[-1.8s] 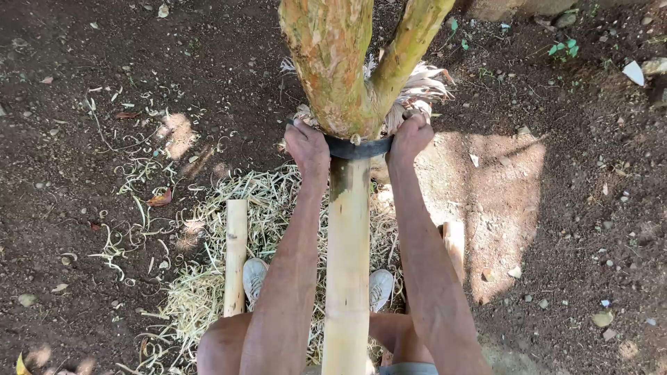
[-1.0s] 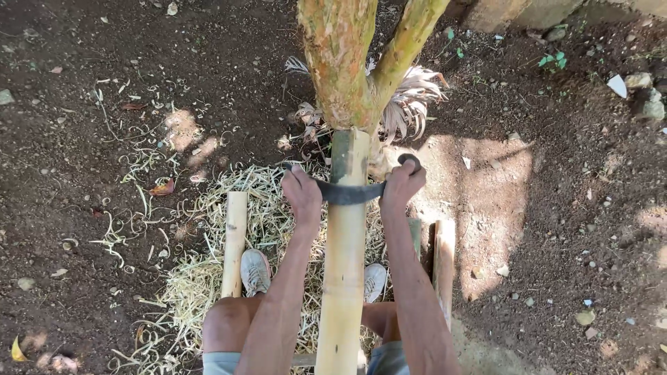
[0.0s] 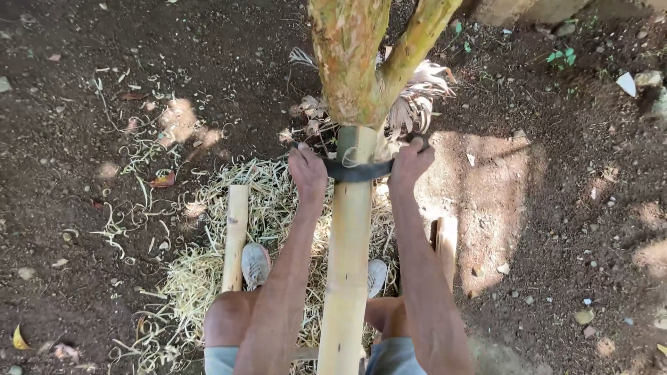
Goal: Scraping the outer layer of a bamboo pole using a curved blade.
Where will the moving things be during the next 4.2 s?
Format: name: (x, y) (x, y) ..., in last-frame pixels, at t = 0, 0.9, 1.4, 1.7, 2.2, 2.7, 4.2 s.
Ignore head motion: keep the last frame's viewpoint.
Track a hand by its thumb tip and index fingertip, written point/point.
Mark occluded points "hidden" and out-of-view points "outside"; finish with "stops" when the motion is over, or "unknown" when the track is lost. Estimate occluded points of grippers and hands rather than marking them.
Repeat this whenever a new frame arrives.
curved dark metal blade: (360, 173) (363, 148) (364, 149) (358, 199) (361, 179) (365, 135) (364, 141)
left hand: (303, 143)/(313, 153) (309, 120)/(319, 130) (309, 120)/(317, 134) (304, 173)/(313, 180) (308, 151)/(317, 160) (311, 107)/(319, 118) (309, 116)/(318, 125)
right hand: (418, 140)/(415, 141) (422, 114)/(416, 112) (424, 120)/(420, 123) (420, 166)/(420, 163) (424, 143)/(421, 145) (427, 102)/(423, 107) (429, 101)/(430, 106)

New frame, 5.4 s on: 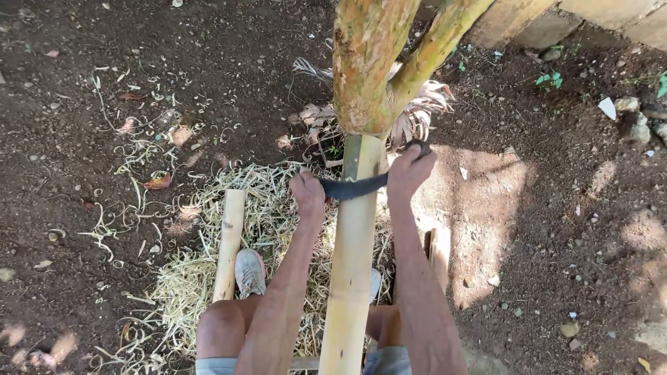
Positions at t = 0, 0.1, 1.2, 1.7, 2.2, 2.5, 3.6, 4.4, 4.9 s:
curved dark metal blade: (355, 190) (356, 175) (340, 214) (339, 294) (341, 305) (343, 285) (354, 178) (355, 148) (352, 177)
long thick scraped bamboo pole: (351, 258) (351, 258) (351, 258) (350, 276) (347, 284) (343, 295) (337, 262) stops
left hand: (303, 169)/(312, 176) (303, 156)/(311, 165) (289, 202)/(302, 215) (343, 374)/(345, 348) outside/(344, 356) (337, 355)/(328, 335) (302, 138)/(307, 154) (303, 105)/(311, 123) (298, 146)/(301, 160)
right hand: (416, 146)/(416, 150) (417, 132)/(419, 135) (392, 166)/(394, 165) (399, 247)/(393, 246) (394, 259)/(386, 260) (398, 249)/(390, 245) (407, 155)/(402, 153) (402, 119)/(398, 120) (407, 156)/(401, 156)

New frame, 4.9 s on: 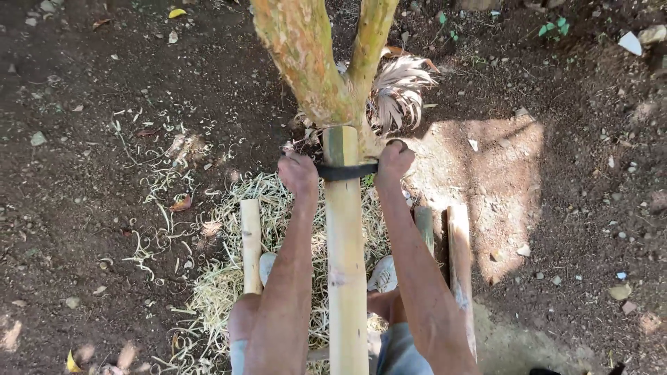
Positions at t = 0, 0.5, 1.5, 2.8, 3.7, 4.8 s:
curved dark metal blade: (347, 172) (346, 197) (346, 139) (347, 174) (348, 160) (356, 157)
left hand: (293, 153)/(298, 164) (289, 176)/(303, 189) (287, 115)/(298, 130) (291, 160)/(303, 168) (293, 143)/(305, 153) (299, 144)/(314, 152)
right hand: (397, 144)/(392, 145) (401, 161)/(404, 162) (399, 105)/(392, 107) (400, 132)/(400, 136) (402, 124)/(404, 129) (407, 111)/(410, 116)

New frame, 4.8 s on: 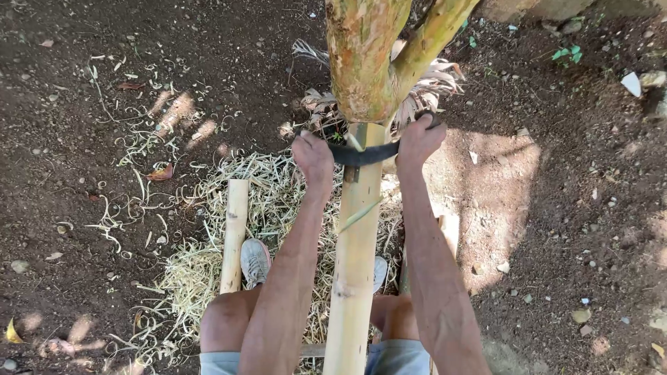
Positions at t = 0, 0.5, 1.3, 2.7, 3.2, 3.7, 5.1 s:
curved dark metal blade: (365, 156) (364, 139) (366, 222) (363, 163) (363, 215) (365, 168) (363, 130)
left hand: (305, 131)/(319, 143) (304, 110)/(313, 125) (309, 195)/(321, 204) (305, 140)/(317, 146) (306, 193)/(316, 200) (305, 150)/(314, 158) (300, 90)/(313, 100)
right hand: (428, 116)/(428, 121) (430, 107)/(423, 112) (429, 183)/(428, 182) (427, 123)/(430, 129) (424, 171)/(430, 168) (426, 120)/(430, 123) (439, 84)/(440, 86)

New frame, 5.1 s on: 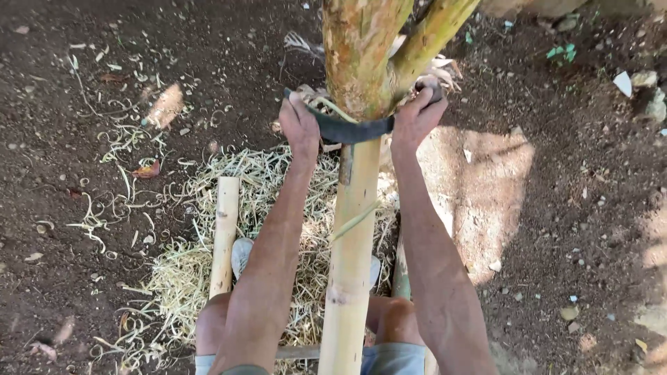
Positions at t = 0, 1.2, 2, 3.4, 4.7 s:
curved dark metal blade: (357, 132) (401, 304) (360, 244) (357, 127) (352, 166)
long thick scraped bamboo pole: (351, 254) (336, 264) (337, 247) stops
left hand: (294, 91)/(307, 102) (344, 374)/(342, 353) (311, 251)/(310, 251) (305, 86)/(310, 102) (297, 128)/(305, 144)
right hand: (433, 87)/(435, 89) (454, 303)/(451, 302) (425, 231)/(421, 224) (413, 105)/(407, 103) (414, 134)/(407, 139)

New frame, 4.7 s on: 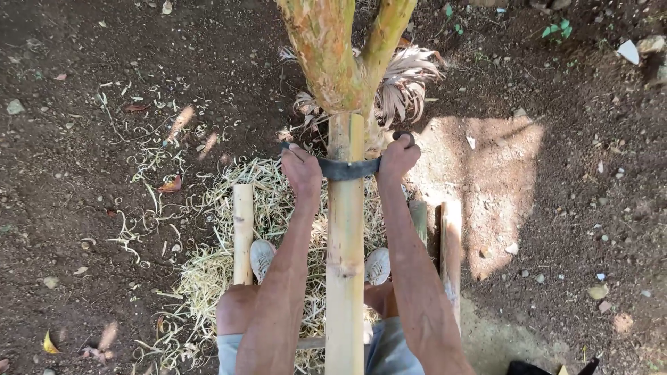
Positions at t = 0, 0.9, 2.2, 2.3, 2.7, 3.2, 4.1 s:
curved dark metal blade: (350, 170) (352, 124) (352, 135) (351, 127) (350, 115) (351, 184) (360, 122)
left hand: (295, 141)/(303, 154) (296, 105)/(309, 117) (294, 114)/(306, 127) (294, 107)/(307, 120) (291, 90)/(302, 106) (294, 155)/(303, 166) (308, 101)/(317, 114)
right hand: (406, 133)/(402, 138) (402, 94)/(402, 95) (409, 91)/(408, 100) (410, 82)/(410, 92) (402, 84)/(402, 88) (403, 151)/(396, 151) (406, 88)/(402, 89)

